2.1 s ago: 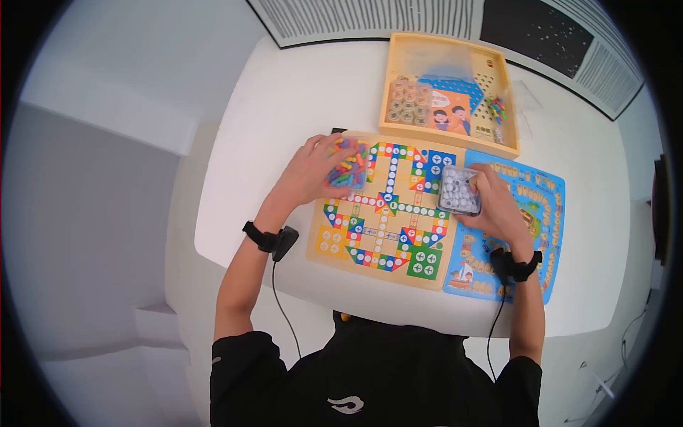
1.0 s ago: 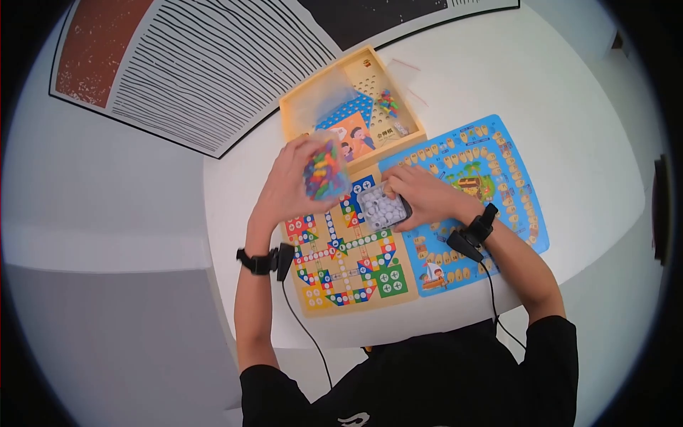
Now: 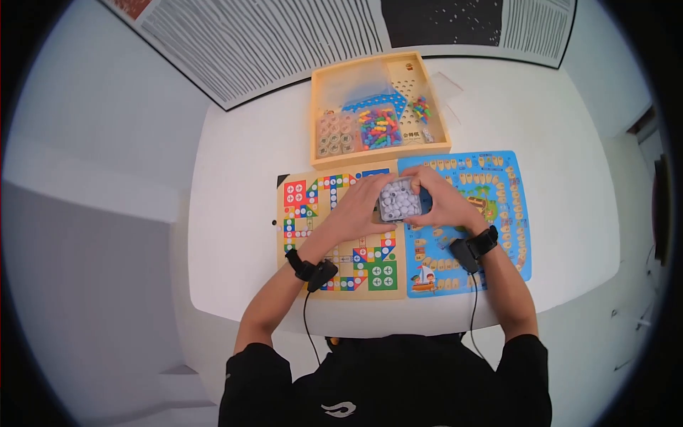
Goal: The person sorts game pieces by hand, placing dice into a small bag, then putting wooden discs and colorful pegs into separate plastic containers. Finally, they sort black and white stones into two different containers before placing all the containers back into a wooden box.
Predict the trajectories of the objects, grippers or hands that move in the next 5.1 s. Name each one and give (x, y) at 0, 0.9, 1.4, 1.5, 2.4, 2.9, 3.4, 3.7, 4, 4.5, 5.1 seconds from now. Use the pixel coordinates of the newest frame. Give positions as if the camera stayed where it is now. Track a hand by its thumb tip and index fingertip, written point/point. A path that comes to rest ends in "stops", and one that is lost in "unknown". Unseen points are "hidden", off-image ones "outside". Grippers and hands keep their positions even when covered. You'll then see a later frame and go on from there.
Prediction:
clear container of white stones: (400, 200) (378, 129) stops
clear container of black stones: (382, 211) (334, 139) stops
small clear plastic bag: (446, 86) (446, 86) (446, 86) (446, 86) (446, 86) (443, 96) (422, 98) (444, 99) (432, 104) (440, 126) (451, 114)
left hand: (394, 231)/(392, 176) (336, 160)/(333, 127) (320, 152)/(309, 132) (320, 152)/(309, 134) unknown
right hand: (410, 221)/(421, 193) (385, 155)/(397, 131) (446, 92)/(454, 81) (455, 84)/(462, 77) (453, 140)/(447, 123) (450, 126)/(451, 122) (430, 95)/(426, 91) (452, 93)/(462, 80) (431, 94)/(434, 80) (448, 123)/(449, 122) (459, 116)/(461, 109)

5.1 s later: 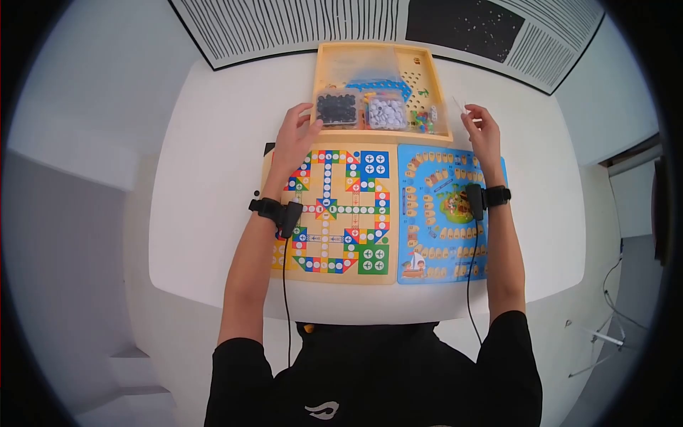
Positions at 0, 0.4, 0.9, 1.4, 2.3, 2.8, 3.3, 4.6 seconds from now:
left hand: (322, 123)/(312, 105) (298, 123)/(301, 119) (385, 174)/(366, 186) (384, 172)/(363, 184) (386, 173)/(366, 186) (387, 173)/(366, 185) (386, 174)/(369, 188) (394, 177)/(372, 189)
right hand: (464, 114)/(466, 108) (452, 131)/(445, 132) (391, 179)/(407, 188) (390, 180)/(407, 189) (389, 184)/(407, 192) (389, 183)/(406, 192) (389, 183)/(408, 193) (467, 228)/(474, 233)

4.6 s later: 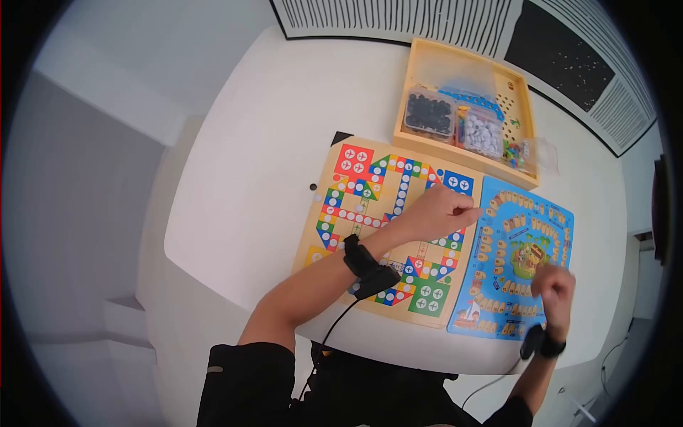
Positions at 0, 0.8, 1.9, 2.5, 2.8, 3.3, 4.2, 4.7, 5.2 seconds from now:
clear container of white stones: (482, 135) (482, 135) (493, 149) (466, 209) (469, 213) (477, 216) (479, 216) stops
left hand: (479, 211)/(450, 219) (480, 214)/(451, 221) (486, 201)/(457, 145) (460, 233)/(480, 179) (462, 242)/(478, 170) (337, 226)/(334, 200) (346, 207)/(348, 197) (368, 217)/(369, 208) (392, 223)/(395, 215)
right hand: (538, 290)/(539, 295) (461, 401)/(463, 398) (492, 179)/(503, 142) (471, 226)/(481, 208) (485, 208)/(486, 194) (496, 191)/(496, 186) (495, 194)/(495, 188) (491, 196)/(493, 191) (492, 199)/(493, 193)

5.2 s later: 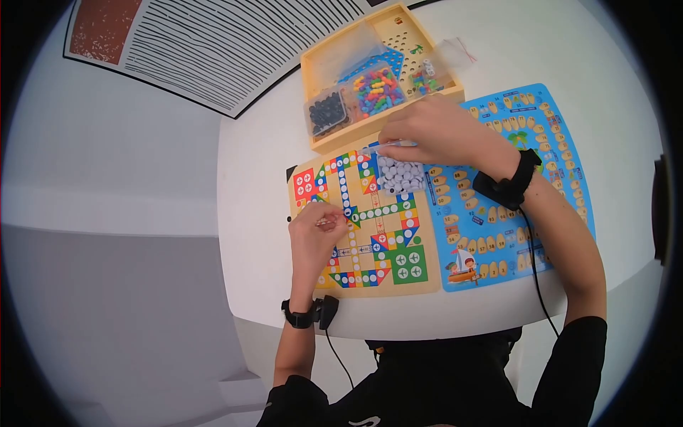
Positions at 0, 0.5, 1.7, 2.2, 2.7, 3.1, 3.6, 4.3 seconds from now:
clear container of white stones: (401, 173) (401, 174) (370, 88) stops
clear container of black stones: (328, 111) (328, 111) (328, 111) (324, 113) (375, 196) (369, 199) (371, 208) (372, 207)
left hand: (340, 219)/(337, 212) (350, 170)/(349, 163) (286, 228)/(281, 218) (287, 223)/(284, 219) (365, 252)/(361, 245) (368, 243)/(366, 236) (361, 223)/(357, 216) (375, 232)/(362, 188)
right hand: (386, 153)/(395, 143) (390, 157)/(404, 150) (374, 108)/(362, 87) (329, 132)/(313, 109) (382, 219)/(365, 196) (380, 219)/(366, 195) (357, 202)/(359, 183) (375, 215)/(384, 196)

